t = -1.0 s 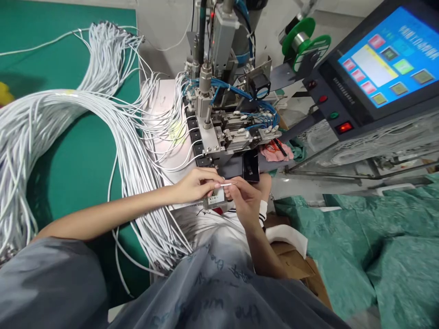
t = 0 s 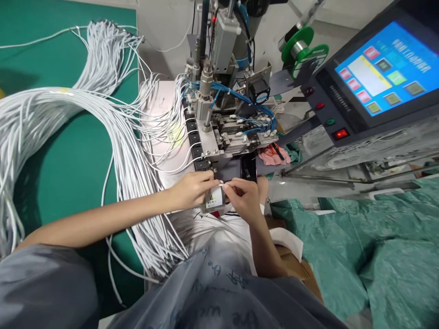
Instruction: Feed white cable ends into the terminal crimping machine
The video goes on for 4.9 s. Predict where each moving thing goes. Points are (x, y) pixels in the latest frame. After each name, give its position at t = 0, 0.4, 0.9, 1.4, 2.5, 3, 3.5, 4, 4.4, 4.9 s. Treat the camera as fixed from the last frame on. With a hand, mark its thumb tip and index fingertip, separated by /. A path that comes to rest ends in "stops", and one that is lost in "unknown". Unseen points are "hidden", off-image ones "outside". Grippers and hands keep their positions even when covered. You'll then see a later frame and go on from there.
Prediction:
white cable: (221, 184) (217, 176) (213, 171) (213, 171) (197, 158) stops
white cable: hidden hidden hidden hidden (173, 225) (182, 212) (214, 178) stops
left hand: (211, 186)/(220, 186) (211, 180)/(211, 182) (202, 176)/(214, 170) (201, 176)/(214, 170) (188, 162)/(189, 164) (216, 186)/(210, 188) (214, 175)/(217, 181) (213, 176)/(216, 178) (215, 177)/(208, 183) (214, 177)/(214, 179)
right hand: (224, 185)/(225, 196) (225, 174)/(220, 180) (218, 167)/(217, 170) (217, 168)/(217, 172) (171, 218)/(171, 230) (190, 213)/(185, 217) (220, 175)/(218, 173) (220, 175)/(215, 177) (217, 174)/(212, 177) (219, 169)/(216, 181)

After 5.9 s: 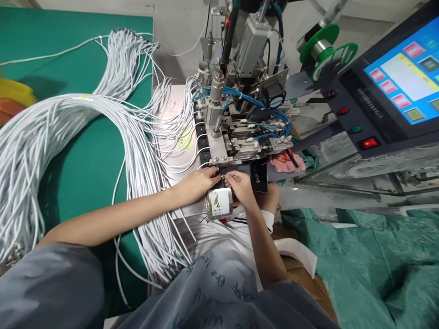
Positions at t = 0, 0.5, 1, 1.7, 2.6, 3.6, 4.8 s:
white cable: (219, 175) (218, 176) (211, 179) (199, 164) stops
white cable: hidden hidden hidden (220, 207) (222, 187) (223, 186) (219, 177)
left hand: (214, 181)/(220, 178) (211, 181)/(220, 176) (199, 182)/(199, 185) (226, 201)/(233, 195) (222, 186)/(222, 191) (223, 189)/(225, 188) (212, 181)/(220, 177)

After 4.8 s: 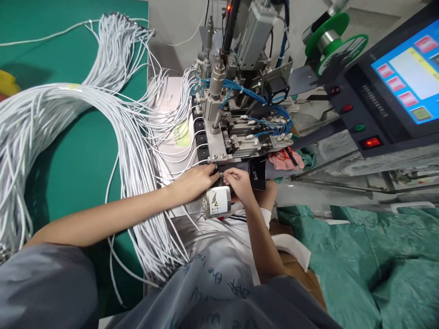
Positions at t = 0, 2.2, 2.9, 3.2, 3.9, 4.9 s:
white cable: (217, 175) (202, 161) stops
white cable: hidden (185, 224) (223, 188) (223, 194) (222, 191) (219, 174)
left hand: (211, 179)/(218, 175) (223, 197)/(231, 193) (220, 183)/(231, 181) (223, 193)/(228, 197) (222, 191)/(224, 195) (208, 178)/(212, 179)
right hand: (224, 173)/(223, 176) (191, 222)/(188, 219) (236, 187)/(236, 183) (232, 192)/(225, 193) (228, 186)/(224, 194) (229, 173)/(226, 174)

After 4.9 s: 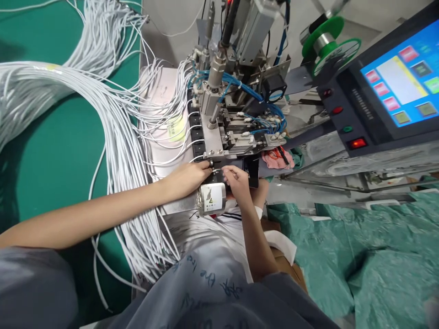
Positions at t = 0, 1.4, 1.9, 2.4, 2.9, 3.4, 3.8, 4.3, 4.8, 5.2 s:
white cable: (215, 171) (214, 164) (211, 169) (197, 156) (192, 159) stops
white cable: hidden hidden hidden hidden (190, 224) (224, 194) (221, 189) (219, 188) (218, 188) (217, 175)
left hand: (203, 174)/(207, 176) (198, 176)/(215, 170) (195, 178)/(194, 179) (190, 162)/(191, 161) (224, 208)/(231, 208) (222, 192)/(223, 197) (221, 190)/(224, 194) (219, 189)/(221, 195) (213, 188)/(217, 189) (208, 179)/(214, 177)
right hand: (225, 170)/(221, 171) (221, 167)/(219, 170) (217, 166)/(219, 175) (184, 218)/(183, 220) (184, 220)/(182, 228) (234, 193)/(232, 188) (227, 185)/(222, 186) (223, 185)/(222, 193) (224, 184)/(227, 198) (227, 174)/(222, 174)

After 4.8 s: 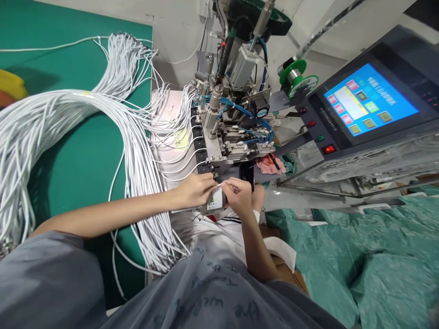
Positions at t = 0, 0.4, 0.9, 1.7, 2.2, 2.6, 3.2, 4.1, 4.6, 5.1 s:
white cable: (219, 186) (217, 177) (216, 175) (215, 174) (210, 176) (203, 166) (201, 163) stops
white cable: hidden hidden hidden hidden hidden hidden (180, 206) (222, 182) stops
left hand: (215, 187)/(217, 188) (210, 180)/(214, 179) (206, 179)/(216, 175) (205, 179)/(212, 175) (197, 180)/(197, 183) (194, 170)/(198, 168) (212, 178)/(206, 180) (220, 184)/(222, 187) (219, 183)/(223, 185) (218, 184)/(218, 188)
right hand: (223, 183)/(226, 195) (225, 176)/(221, 176) (220, 173)/(220, 175) (219, 173)/(218, 176) (218, 171)/(220, 179) (228, 182)/(223, 188) (181, 207)/(178, 211) (225, 181)/(227, 178) (225, 180)/(221, 179) (223, 180)/(218, 182)

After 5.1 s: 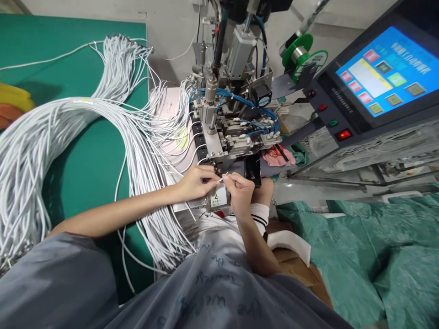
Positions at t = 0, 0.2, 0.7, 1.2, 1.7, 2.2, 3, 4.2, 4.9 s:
white cable: (221, 179) (220, 178) (220, 172) (218, 170) (217, 170) (217, 170) (208, 167) (201, 160) (201, 160)
left hand: (220, 181)/(220, 185) (214, 179)/(221, 179) (214, 176)/(219, 176) (208, 176)/(217, 172) (208, 176)/(217, 170) (208, 176)/(217, 170) (197, 175)/(198, 181) (218, 176)/(221, 178) (217, 176)/(216, 180)
right hand: (225, 176)/(220, 179) (224, 176)/(224, 186) (228, 170)/(223, 174) (222, 170)/(222, 172) (221, 170)/(221, 173) (222, 168)/(222, 171) (237, 167)/(236, 174) (220, 177)/(221, 177) (221, 176)/(218, 181)

